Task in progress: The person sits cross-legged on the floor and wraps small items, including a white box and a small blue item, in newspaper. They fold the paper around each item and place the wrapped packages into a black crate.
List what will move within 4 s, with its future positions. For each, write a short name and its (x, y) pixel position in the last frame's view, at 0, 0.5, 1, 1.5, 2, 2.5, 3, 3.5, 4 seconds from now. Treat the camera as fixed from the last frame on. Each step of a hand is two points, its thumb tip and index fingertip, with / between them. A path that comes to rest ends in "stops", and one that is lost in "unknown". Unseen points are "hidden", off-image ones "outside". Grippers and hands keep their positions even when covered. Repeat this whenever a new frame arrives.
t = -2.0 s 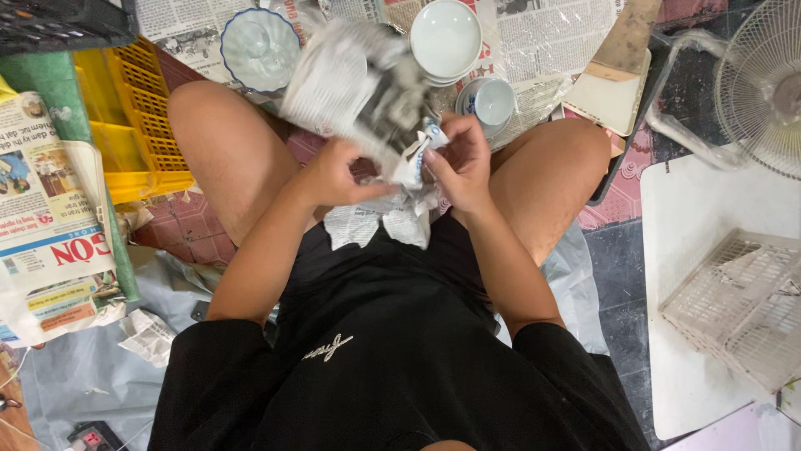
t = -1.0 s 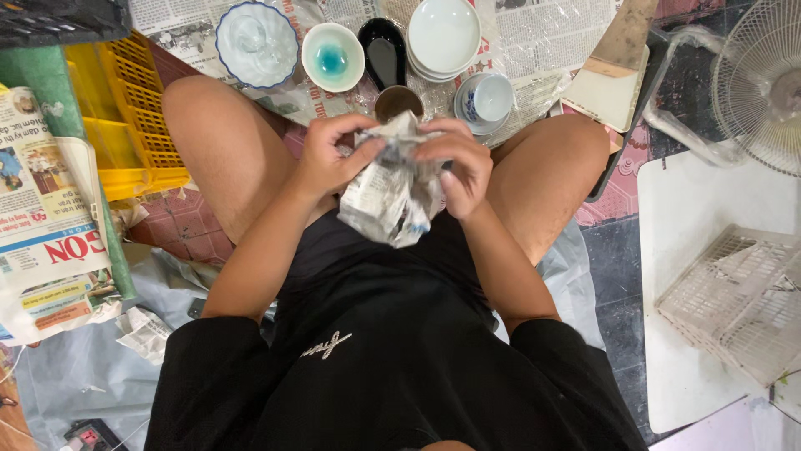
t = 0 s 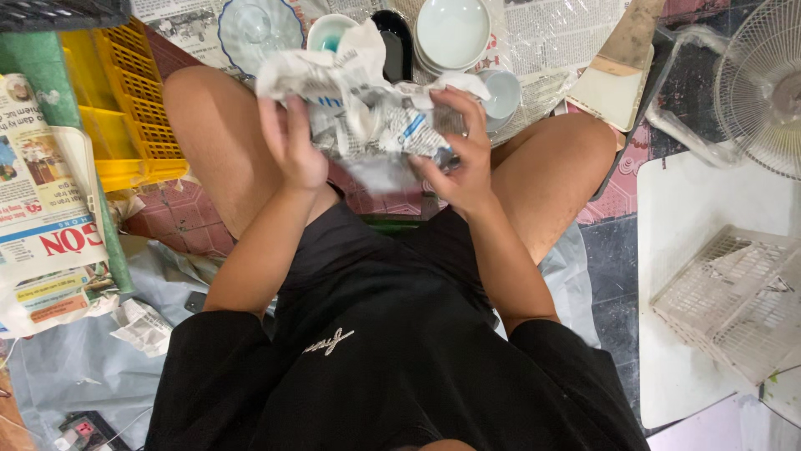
white newspaper sheet with blue print: (369, 115) (367, 148) (393, 126) (394, 136) (396, 164) (405, 189) (405, 156) (403, 158) (397, 139)
left hand: (293, 99)/(282, 67) (322, 111)/(313, 96) (385, 142)/(378, 104) (369, 129)/(369, 107) (358, 152)/(371, 153) (399, 190)/(406, 143) (398, 156)/(391, 142) (386, 162)/(391, 142) (381, 146)/(384, 116)
right hand: (413, 159)/(420, 139) (394, 202)/(426, 112) (419, 143)/(424, 125) (428, 139)/(432, 123) (427, 140)/(422, 140) (411, 177)/(413, 141) (398, 180)/(440, 92) (426, 160)/(420, 122) (413, 151)/(416, 123)

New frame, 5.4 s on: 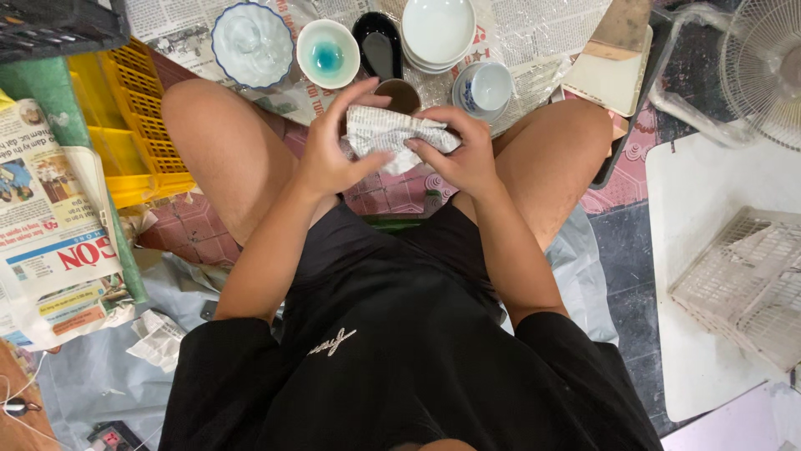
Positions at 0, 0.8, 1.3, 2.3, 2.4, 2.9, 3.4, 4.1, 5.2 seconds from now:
white newspaper sheet with blue print: (398, 135) (398, 138) (399, 146) (413, 146) (413, 145) (405, 155) (376, 122) (371, 124) hidden
left hand: (388, 152)/(376, 87) (365, 142)/(380, 124) (347, 154)/(376, 156) (390, 170)/(392, 152) (391, 167)/(392, 155) (399, 165)/(402, 134) (373, 128)/(364, 99) (353, 123)/(342, 108) unknown
right hand: (409, 142)/(419, 117) (435, 148)/(420, 125) (423, 170)/(415, 151) (410, 145)/(412, 116) (413, 143)/(420, 113) (414, 130)/(392, 129) (389, 141)/(386, 123) (422, 131)/(400, 98) (392, 205)/(333, 164)

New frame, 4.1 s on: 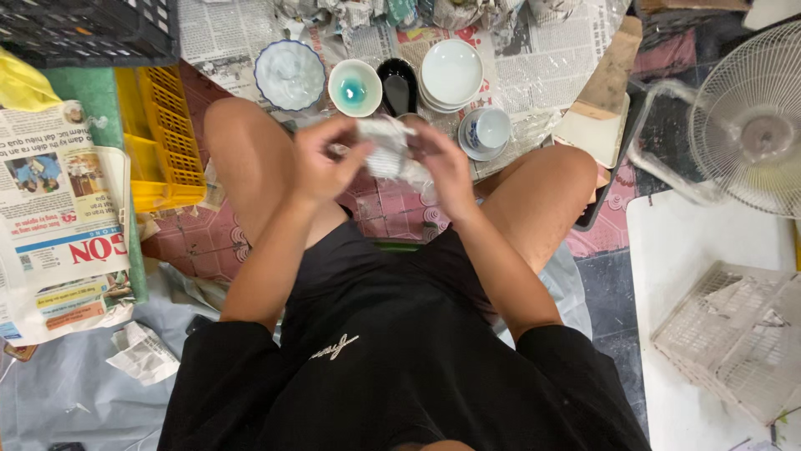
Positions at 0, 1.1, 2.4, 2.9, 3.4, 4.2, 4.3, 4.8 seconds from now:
green newspaper sheet with red lettering: (458, 11) (458, 11) (458, 11) outside (420, 84) (409, 93) (394, 78) (405, 88)
small light blue bowl with floral pattern: hidden hidden hidden hidden hidden (413, 130) (394, 117) (413, 134)
right hand: (432, 156)/(413, 127) (409, 213)/(355, 176) (473, 43)/(470, 27) (491, 31)/(484, 15) (448, 148)/(444, 135) (414, 157)/(439, 142) (418, 159)/(440, 147) (434, 145)/(431, 121)

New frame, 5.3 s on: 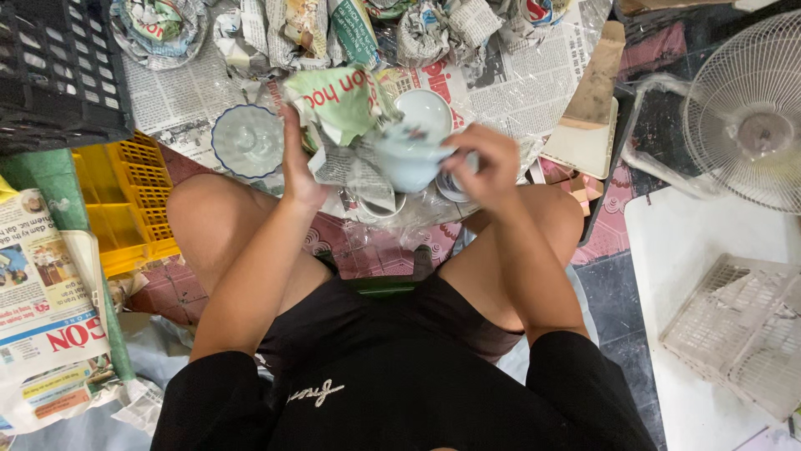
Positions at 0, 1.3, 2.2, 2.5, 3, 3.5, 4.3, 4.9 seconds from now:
green newspaper sheet with red lettering: (338, 125) (387, 155) (388, 194) (390, 208) (371, 213) (389, 208) (375, 205) (388, 213)
small light blue bowl with floral pattern: (411, 157) (463, 113) stops
left hand: (286, 113)/(327, 92) (323, 132)/(351, 121) (344, 216)/(345, 152) (364, 223)/(368, 176) (323, 165)/(322, 160) (336, 184)/(339, 169) (335, 182)/(332, 160) (327, 181)/(336, 184)
right hand: (445, 155)/(449, 143) (480, 124)/(482, 129) (432, 188)/(429, 184) (424, 197)/(422, 197) (425, 184)/(421, 186) (451, 171)/(450, 179) (429, 193)/(431, 173) (447, 181)/(444, 182)

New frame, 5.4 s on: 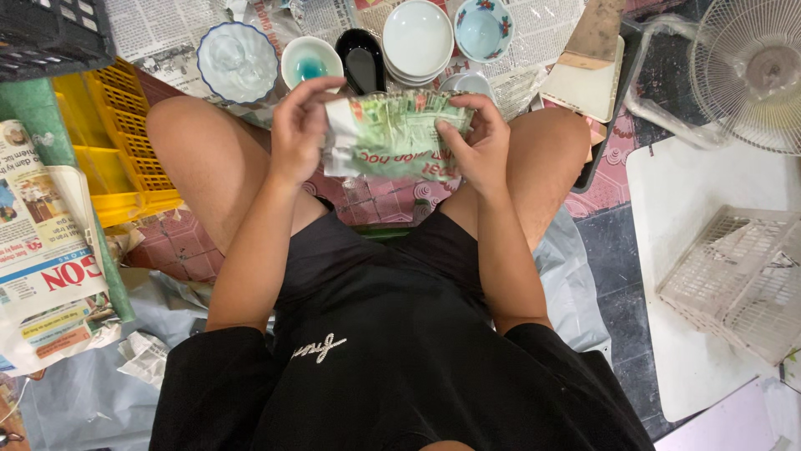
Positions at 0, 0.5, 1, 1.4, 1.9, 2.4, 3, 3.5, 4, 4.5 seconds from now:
green newspaper sheet with red lettering: (394, 135) (395, 132) (398, 151) (385, 203) (382, 166) (384, 134) (393, 151) (388, 166) (396, 147) (393, 146)
left hand: (323, 110)/(342, 83) (336, 104)/(339, 98) (343, 110)/(340, 106) (385, 179)/(376, 161) (363, 140)/(343, 143) (349, 115)/(339, 125) (344, 128)/(356, 117) (345, 132)/(360, 123) (375, 157)/(375, 147) (377, 149)/(371, 150)
right hand: (440, 124)/(454, 101) (451, 113)/(468, 92) (459, 110)/(457, 114) (418, 149)/(415, 138) (436, 127)/(437, 123) (420, 130)/(419, 125) (428, 130)/(432, 113) (441, 152)/(425, 143) (424, 132)/(423, 125) (416, 133)/(419, 123)

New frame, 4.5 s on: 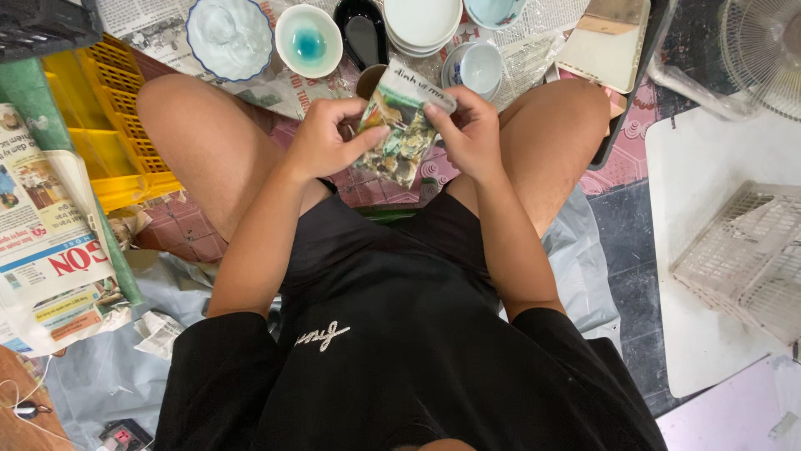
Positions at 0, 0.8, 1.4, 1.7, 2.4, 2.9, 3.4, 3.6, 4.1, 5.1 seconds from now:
green newspaper sheet with red lettering: (400, 125) (397, 114) (399, 125) (400, 128) (397, 120) (401, 105) (395, 109) (398, 105) (395, 111) (399, 123)
left hand: (383, 129)/(377, 130) (366, 109)/(366, 95) (359, 109)/(372, 104) (357, 114)/(370, 112) (373, 108)/(375, 99) (373, 111)/(373, 104) (369, 105)/(376, 88) (357, 106)/(375, 97) (354, 126)/(372, 119) (378, 130)/(386, 115)
right hand: (425, 110)/(428, 99) (424, 109)/(429, 101) (431, 110)/(428, 101) (444, 113)/(426, 114) (417, 110)/(417, 100) (421, 111)/(422, 93) (421, 107)/(421, 93) (424, 104)/(420, 89) (415, 111)/(417, 89) (425, 121)/(410, 89)

